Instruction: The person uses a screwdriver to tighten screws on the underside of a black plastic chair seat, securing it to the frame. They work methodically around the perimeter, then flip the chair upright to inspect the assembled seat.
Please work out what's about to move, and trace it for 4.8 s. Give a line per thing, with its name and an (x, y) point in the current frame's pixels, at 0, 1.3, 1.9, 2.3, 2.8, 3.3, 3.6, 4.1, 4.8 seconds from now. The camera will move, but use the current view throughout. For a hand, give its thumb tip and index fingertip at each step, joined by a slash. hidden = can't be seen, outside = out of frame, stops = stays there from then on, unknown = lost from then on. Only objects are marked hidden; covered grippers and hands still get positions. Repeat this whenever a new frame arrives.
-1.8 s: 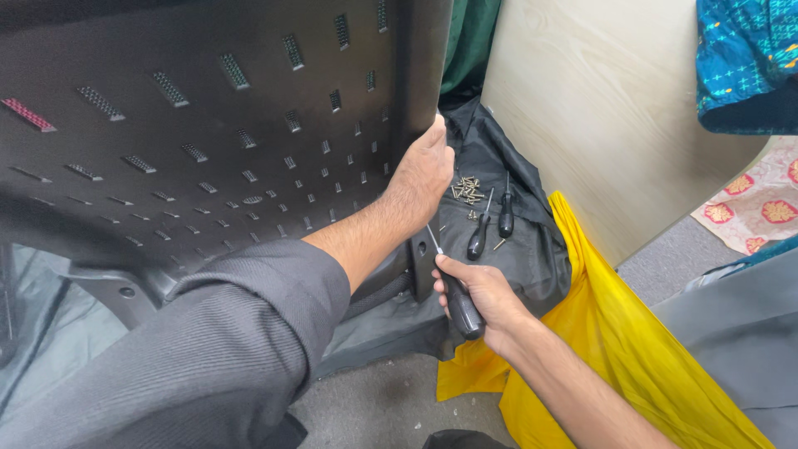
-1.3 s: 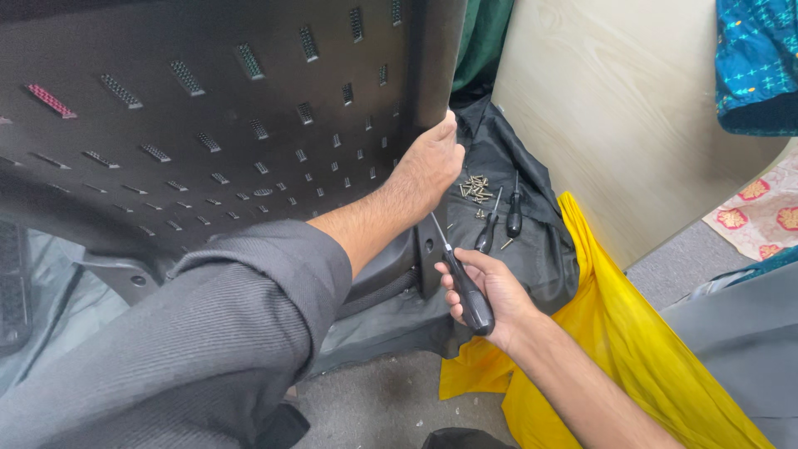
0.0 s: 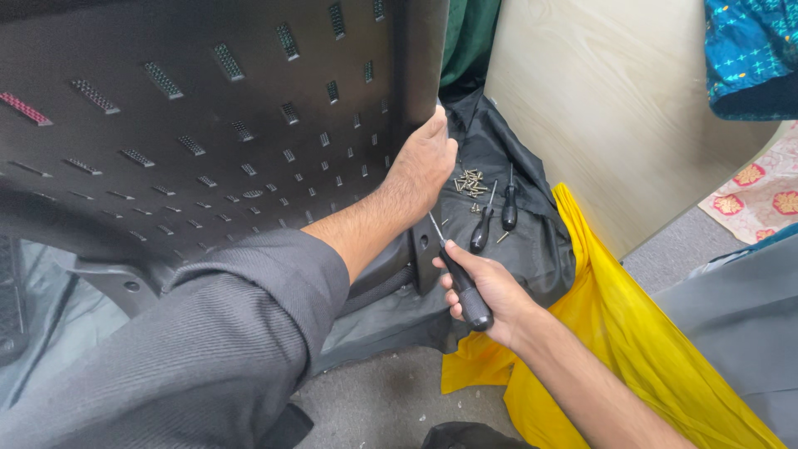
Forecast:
left hand: (431, 176)/(432, 139) (427, 183)/(429, 149) (429, 181)/(432, 146) (420, 193)/(422, 160) (425, 191)/(429, 158) (424, 189)/(421, 157) (423, 190)/(422, 157) (425, 174)/(425, 146) (423, 177)/(422, 147)

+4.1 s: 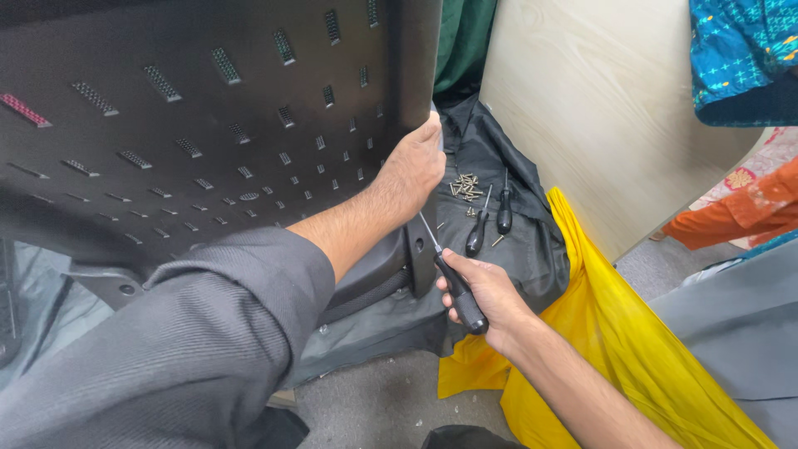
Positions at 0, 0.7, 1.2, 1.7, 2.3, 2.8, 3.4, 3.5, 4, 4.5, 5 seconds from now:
left hand: (419, 178)/(419, 151) (417, 182)/(416, 152) (416, 186)/(415, 154) (418, 185)/(415, 154) (415, 186)/(413, 155) (417, 185)/(414, 153) (419, 184)/(415, 153) (417, 185)/(417, 150) (418, 190)/(418, 159) (452, 209)/(454, 205) (420, 218)/(398, 206)
right hand: (445, 252)/(443, 270) (454, 249)/(429, 260) (453, 249)/(428, 263) (447, 246)/(430, 267) (445, 247)/(434, 267) (441, 249)/(433, 266) (444, 248)/(433, 266) (445, 248)/(434, 266) (433, 250)/(442, 270) (447, 256)/(448, 270) (433, 268)/(442, 261)

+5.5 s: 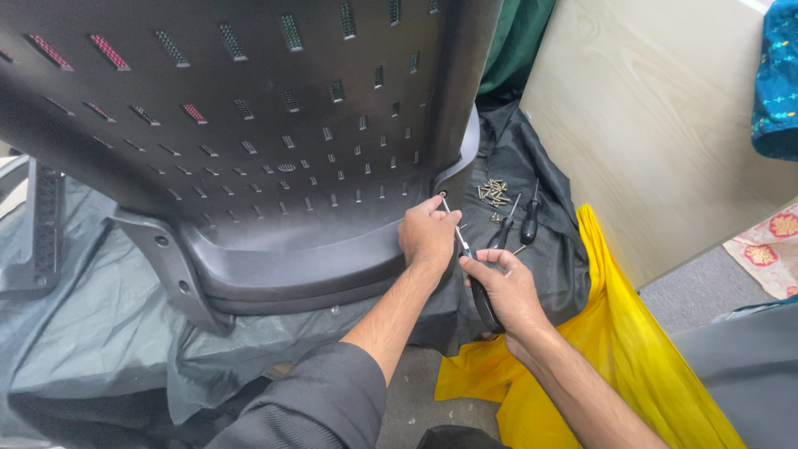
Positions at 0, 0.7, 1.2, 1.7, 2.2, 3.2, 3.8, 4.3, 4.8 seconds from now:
left hand: (457, 214)/(438, 197) (458, 214)/(441, 194) (452, 215)/(439, 197) (456, 214)/(443, 198) (440, 234)/(418, 212) (495, 170)/(494, 151) (463, 170)/(478, 151) (468, 175)/(472, 155) (459, 180)/(466, 159)
right hand: (466, 261)/(471, 258) (466, 260)/(471, 259) (467, 252)/(465, 277) (469, 247)/(465, 265) (471, 251)/(466, 265) (469, 252)/(453, 268) (485, 254)/(462, 264) (481, 256)/(458, 271) (476, 256)/(457, 274)

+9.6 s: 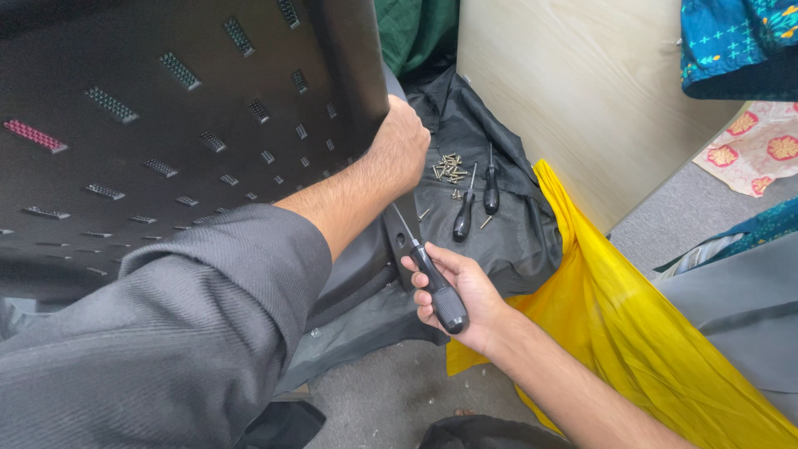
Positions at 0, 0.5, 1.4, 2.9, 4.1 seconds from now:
right hand: (429, 246)/(406, 263) (428, 246)/(405, 263) (428, 247)/(404, 266) (419, 245)/(408, 263) (405, 249)/(409, 272)

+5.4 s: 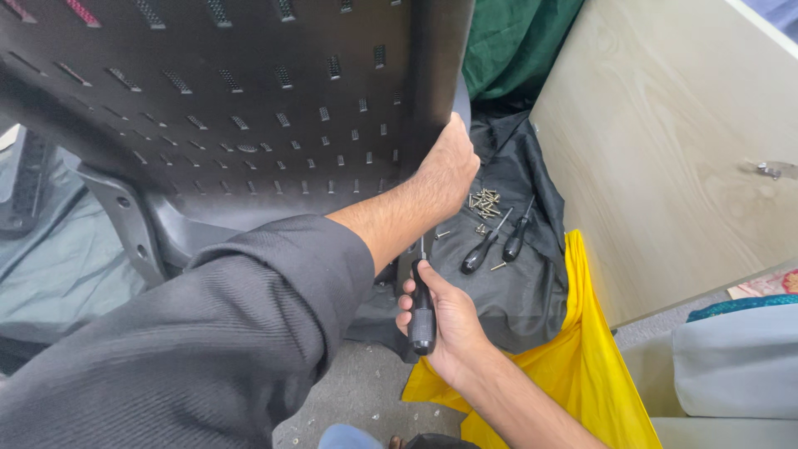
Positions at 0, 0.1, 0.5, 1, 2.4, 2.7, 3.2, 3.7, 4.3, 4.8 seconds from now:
large black-handled screwdriver: (423, 302) (425, 302) (421, 303) (424, 301) (413, 299) (413, 301) (415, 303) (422, 311) (439, 310) (432, 314)
left hand: (445, 193)/(443, 168) (446, 194)/(444, 170) (448, 192)/(447, 167) (443, 192)/(445, 168) (443, 201)/(455, 172) (441, 202)/(457, 175) (449, 196)/(462, 169) (440, 201)/(456, 178) (436, 198)/(456, 182) (443, 185)/(458, 172)

